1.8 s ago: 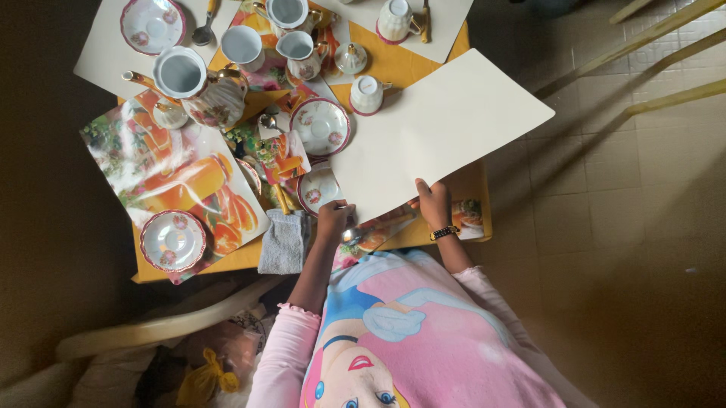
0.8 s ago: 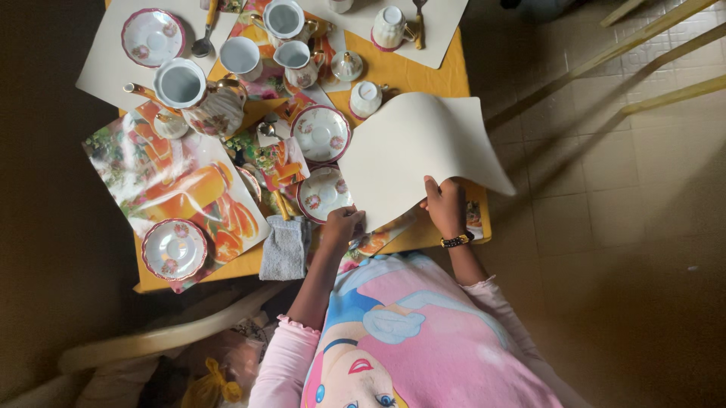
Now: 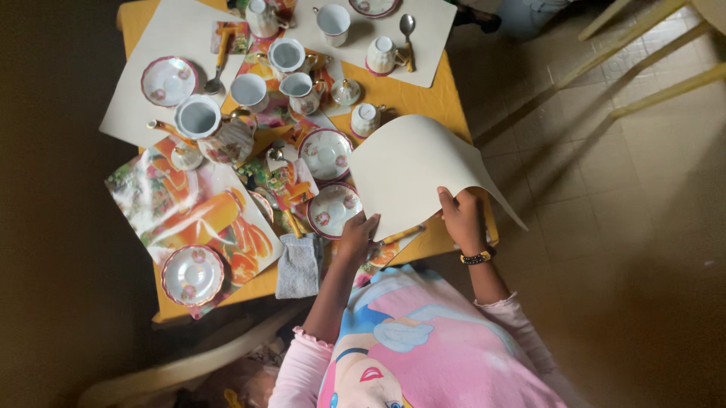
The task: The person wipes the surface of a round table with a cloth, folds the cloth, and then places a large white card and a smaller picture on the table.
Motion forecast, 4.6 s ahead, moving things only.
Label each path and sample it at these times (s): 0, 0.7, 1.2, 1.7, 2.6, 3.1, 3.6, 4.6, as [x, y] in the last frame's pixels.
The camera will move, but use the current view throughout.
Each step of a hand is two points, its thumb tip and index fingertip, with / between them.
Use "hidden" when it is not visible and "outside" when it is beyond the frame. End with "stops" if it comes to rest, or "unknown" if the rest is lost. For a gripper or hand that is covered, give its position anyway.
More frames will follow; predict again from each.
large white card (placemat): [422, 172] [423, 180] [527, 185] [626, 206] outside outside outside outside
left hand: [377, 215]/[381, 221] [376, 231]/[377, 222] [467, 232]/[468, 231] [523, 233]/[520, 229] [618, 132]/[620, 131] [702, 109]/[693, 113] outside outside
right hand: [440, 191]/[448, 210] [475, 214]/[475, 211] [599, 224]/[592, 220] [653, 247]/[649, 246] outside outside outside outside

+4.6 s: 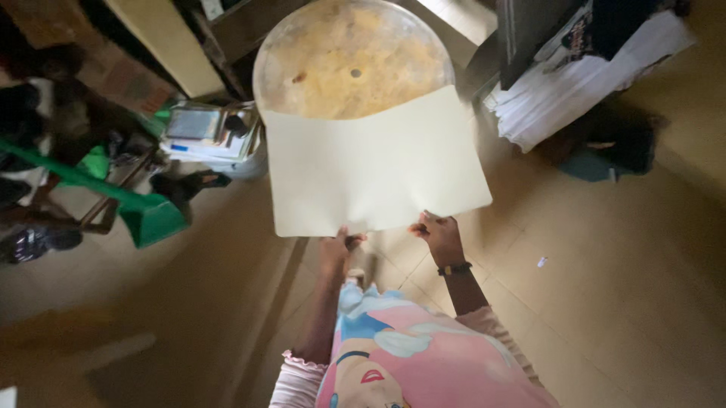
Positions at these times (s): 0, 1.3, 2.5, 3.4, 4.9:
large white card (placemat): [374, 168] [360, 47] [339, 59] [341, 51] [339, 52]
left hand: [344, 227]/[355, 233] [333, 128]/[335, 130] [328, 140]/[334, 142] [326, 136]/[325, 141] [322, 135]/[316, 137]
right hand: [423, 212]/[418, 222] [410, 67]/[410, 75] [378, 87]/[378, 90] [380, 83]/[380, 90] [371, 105]/[360, 92]

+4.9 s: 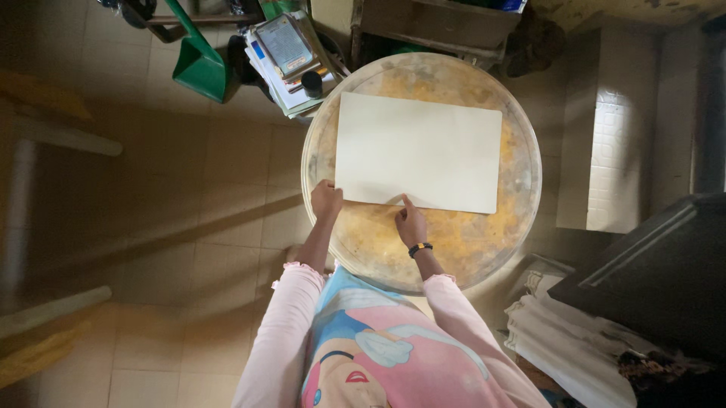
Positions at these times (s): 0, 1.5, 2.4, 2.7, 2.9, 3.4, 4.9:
left hand: [337, 190]/[331, 185] [292, 232]/[306, 224] [122, 343]/[140, 329] [47, 387]/[62, 368] [3, 405]/[13, 386] outside outside
right hand: [398, 214]/[404, 194] [366, 218]/[357, 214] [189, 303]/[181, 299] [109, 328]/[99, 327] [43, 336]/[34, 337] outside outside

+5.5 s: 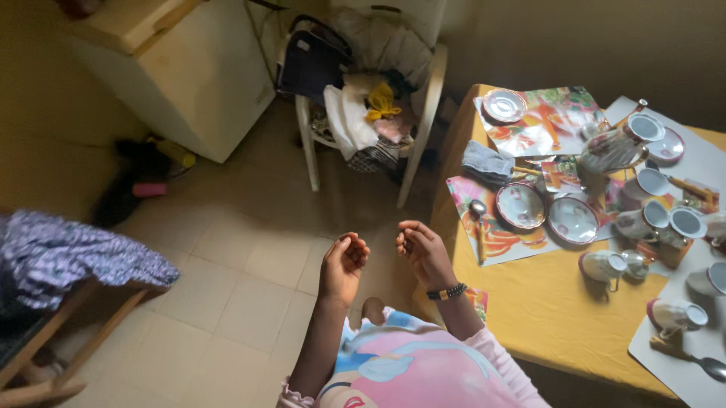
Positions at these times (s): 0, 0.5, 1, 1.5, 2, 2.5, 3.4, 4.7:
small colourful picture card (coaster): [476, 305] [476, 305] [476, 305] [476, 305] [476, 305] [476, 305] [476, 305] [461, 306]
left hand: [346, 240]/[353, 238] [384, 196]/[390, 195] [425, 139]/[430, 142] [459, 133]/[463, 138] [487, 109]/[490, 115] [516, 127]/[515, 135] [517, 184]/[513, 191] [467, 269]/[466, 275]
right hand: [409, 231]/[403, 226] [448, 210]/[443, 205] [478, 174]/[477, 168] [498, 182]/[499, 178] [550, 148]/[551, 145] [548, 189]/[550, 186] [489, 238]/[493, 238] [446, 319]/[451, 321]

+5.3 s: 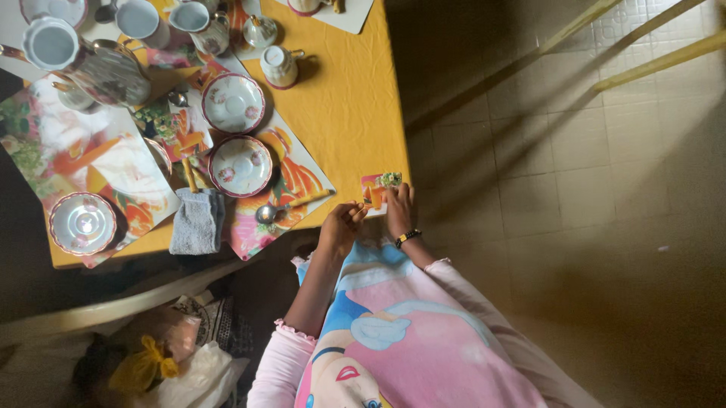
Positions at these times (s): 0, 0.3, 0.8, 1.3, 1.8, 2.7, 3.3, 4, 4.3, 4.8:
small colourful picture card (coaster): [382, 193] [379, 192] [381, 197] [380, 184] [372, 176] [389, 199] [481, 246] [546, 397] outside outside
left hand: [349, 205]/[354, 203] [351, 201]/[355, 199] [346, 199]/[350, 198] [348, 197]/[348, 198] [354, 196]/[357, 204] [357, 199]/[360, 201] [452, 241]/[459, 236] [544, 377]/[547, 376] outside outside
right hand: [389, 198]/[388, 196] [396, 192]/[389, 170] [394, 190]/[395, 180] [401, 188]/[400, 182] [393, 191]/[396, 182] [397, 231]/[400, 223] [486, 285]/[487, 279] outside outside outside

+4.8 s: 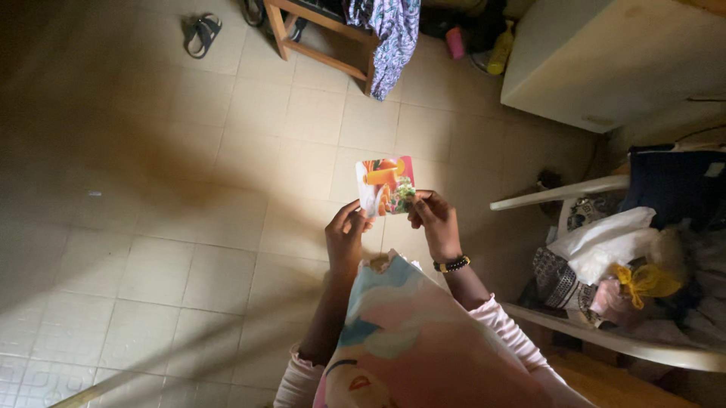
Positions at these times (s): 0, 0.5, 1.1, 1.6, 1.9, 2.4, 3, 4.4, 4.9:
small colourful picture card (coaster): [386, 186] [303, 187] [152, 173] [82, 243] outside outside outside outside outside
left hand: [362, 213]/[363, 202] [289, 220]/[289, 210] [157, 212]/[155, 204] [106, 273]/[104, 270] [32, 331]/[32, 328] outside outside outside outside
right hand: [417, 198]/[410, 198] [336, 190]/[331, 190] [184, 157]/[182, 160] [105, 216]/[94, 214] [20, 273]/[5, 273] outside outside outside outside

